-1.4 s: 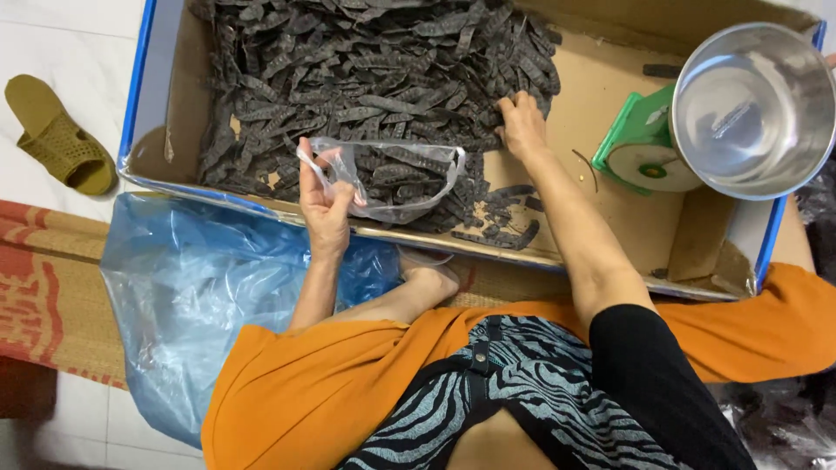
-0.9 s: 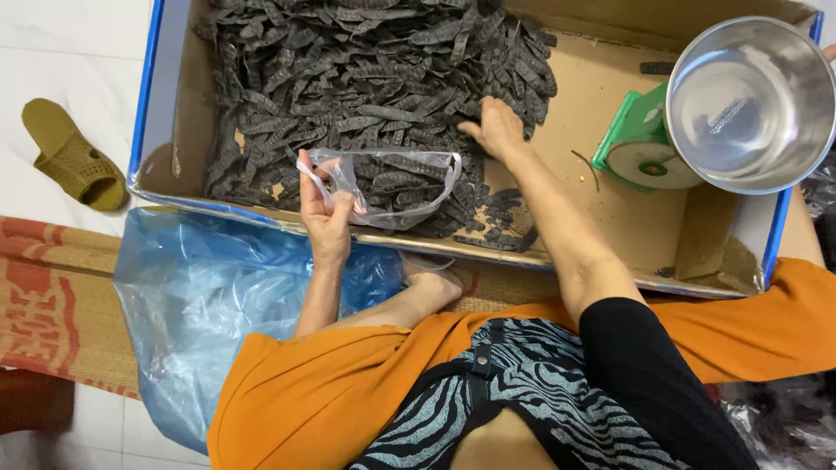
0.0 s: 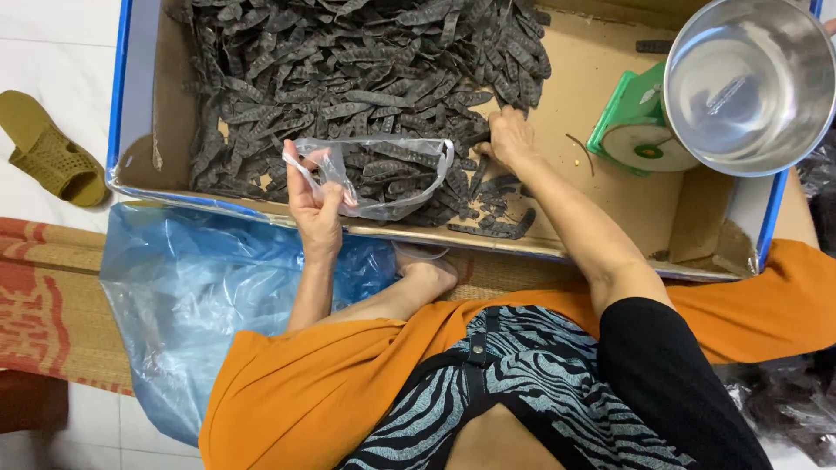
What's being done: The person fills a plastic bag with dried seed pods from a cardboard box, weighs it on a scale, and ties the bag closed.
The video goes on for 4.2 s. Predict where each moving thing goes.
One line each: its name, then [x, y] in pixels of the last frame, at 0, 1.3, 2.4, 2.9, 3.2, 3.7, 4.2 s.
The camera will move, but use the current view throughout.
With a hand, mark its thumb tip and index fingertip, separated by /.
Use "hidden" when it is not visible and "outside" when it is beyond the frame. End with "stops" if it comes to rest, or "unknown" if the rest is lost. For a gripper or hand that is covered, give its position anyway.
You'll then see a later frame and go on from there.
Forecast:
handful of dried seed pods: [486, 134] [373, 160] hidden hidden hidden hidden hidden
left hand: [339, 186]/[287, 145] [338, 185]/[305, 154] [329, 191]/[294, 152] stops
right hand: [480, 151]/[495, 127] [388, 147]/[384, 140] [483, 107]/[511, 47] [477, 154]/[489, 113] [488, 109]/[499, 93] [513, 114]/[528, 107] [485, 137]/[493, 122]

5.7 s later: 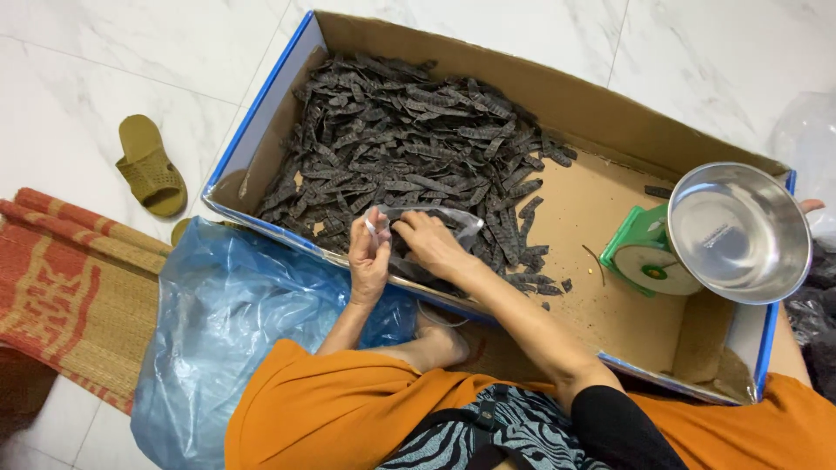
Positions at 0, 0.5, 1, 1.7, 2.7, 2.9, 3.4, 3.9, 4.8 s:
clear plastic bag: [421, 244] [423, 233] [424, 234] [427, 233] [429, 232] [431, 232] [432, 235] [419, 236] [444, 232]
handful of dried seed pods: hidden hidden [530, 209] [529, 217] [558, 217] [546, 237] [526, 196] [417, 225] hidden
left hand: [385, 240]/[376, 209] [383, 234]/[371, 200] [384, 234]/[371, 199] [387, 236]/[373, 201] [389, 236]/[371, 202] [390, 237]/[375, 201] [388, 238]/[376, 204] [390, 238]/[367, 202] [399, 226]/[406, 223]
right hand: [408, 248]/[394, 222] [505, 224]/[549, 201] [527, 220]/[532, 210] [528, 194]/[526, 201] [552, 227]/[565, 219] [540, 253]/[553, 240] [517, 212]/[521, 194] [422, 235]/[415, 216] [482, 215]/[510, 190]

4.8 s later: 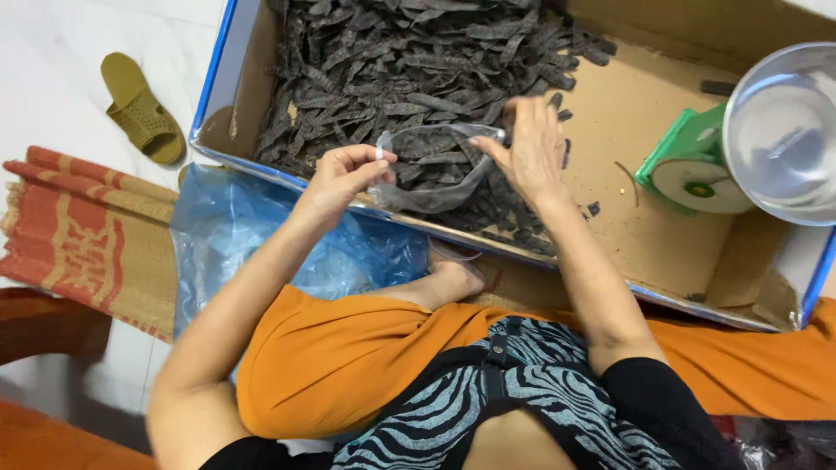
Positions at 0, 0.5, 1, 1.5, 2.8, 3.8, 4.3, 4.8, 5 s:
clear plastic bag: [435, 167] [687, 134] outside outside hidden hidden [770, 127] [743, 142] [743, 142]
left hand: [383, 165]/[392, 161] [631, 98]/[654, 82] outside outside/[824, 85] unknown
right hand: [479, 143]/[511, 108] [764, 156]/[761, 149] outside outside [793, 177]/outside [788, 178]/outside [543, 235]/[545, 194] [544, 210]/[537, 196] [573, 203]/[569, 196]

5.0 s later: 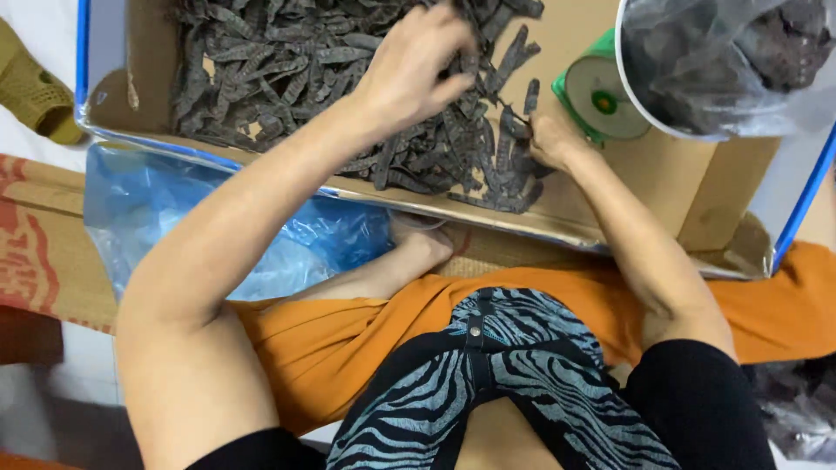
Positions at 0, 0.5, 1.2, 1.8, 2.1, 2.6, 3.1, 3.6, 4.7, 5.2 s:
handful of dried seed pods: hidden [506, 163] [529, 139] [520, 146] [542, 174] [528, 173] [518, 111] [581, 165] [802, 67] hidden
left hand: [471, 88]/[470, 58] [468, 169]/[490, 147] [477, 134]/[482, 132] [493, 155]/[498, 152] [509, 175]/[513, 171] [496, 164]/[502, 160] [510, 148]/[514, 126] [518, 104]/[539, 92] unknown
right hand: [532, 145]/[528, 136] [529, 181]/[530, 168] [530, 155]/[553, 136] [531, 139]/[528, 149] [563, 167]/[556, 163] [550, 173]/[550, 173] [511, 120]/[504, 118] [571, 176]/[566, 169] outside/[828, 33] unknown

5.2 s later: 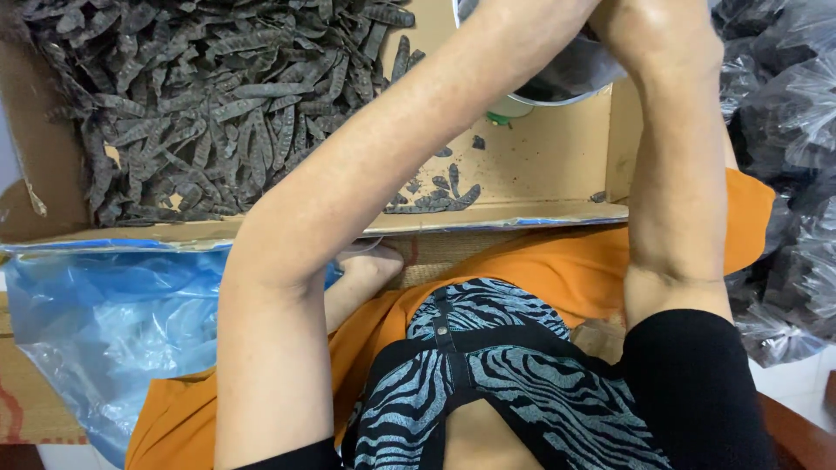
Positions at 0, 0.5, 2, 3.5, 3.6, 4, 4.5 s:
clear plastic bag: hidden [563, 58] [563, 58] [576, 19] [578, 14] [562, 9] [548, 3]
handful of dried seed pods: hidden [432, 182] [426, 196] outside hidden hidden hidden

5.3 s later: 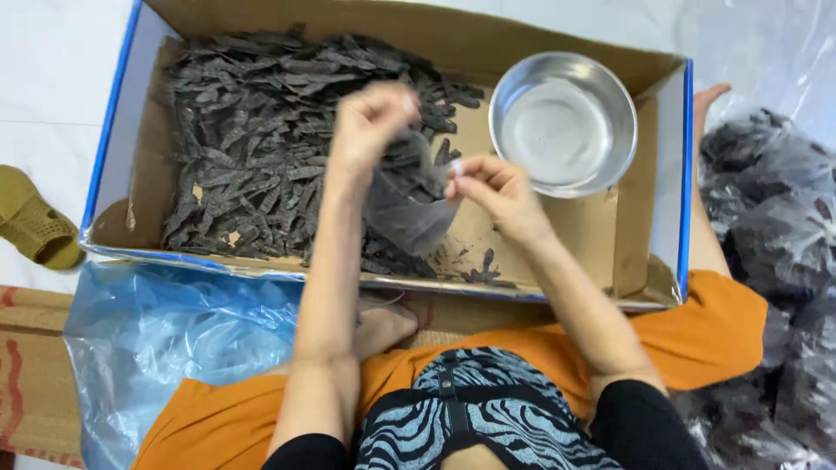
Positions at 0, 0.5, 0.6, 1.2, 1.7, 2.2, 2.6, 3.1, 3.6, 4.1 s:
clear plastic bag: [410, 193] [402, 189] [404, 192] [406, 174] [401, 204] [414, 198] [412, 199] [405, 203] [401, 177] [371, 215]
left hand: [405, 99]/[406, 103] [386, 151]/[378, 145] [396, 144]/[388, 138] [356, 124]/[354, 124] [406, 193]/[422, 151] [417, 162]/[417, 171] [407, 162]/[413, 165] [407, 164]/[413, 161] [417, 162]/[420, 162] [349, 202]/[349, 196]
right hand: [465, 179]/[458, 171] [414, 167]/[411, 160] [404, 167]/[405, 158] [457, 180]/[461, 171] [404, 177]/[400, 169] [422, 164]/[415, 152] [423, 161]/[421, 152] [413, 193]/[415, 183] [431, 154]/[421, 136] [363, 191]/[345, 175]

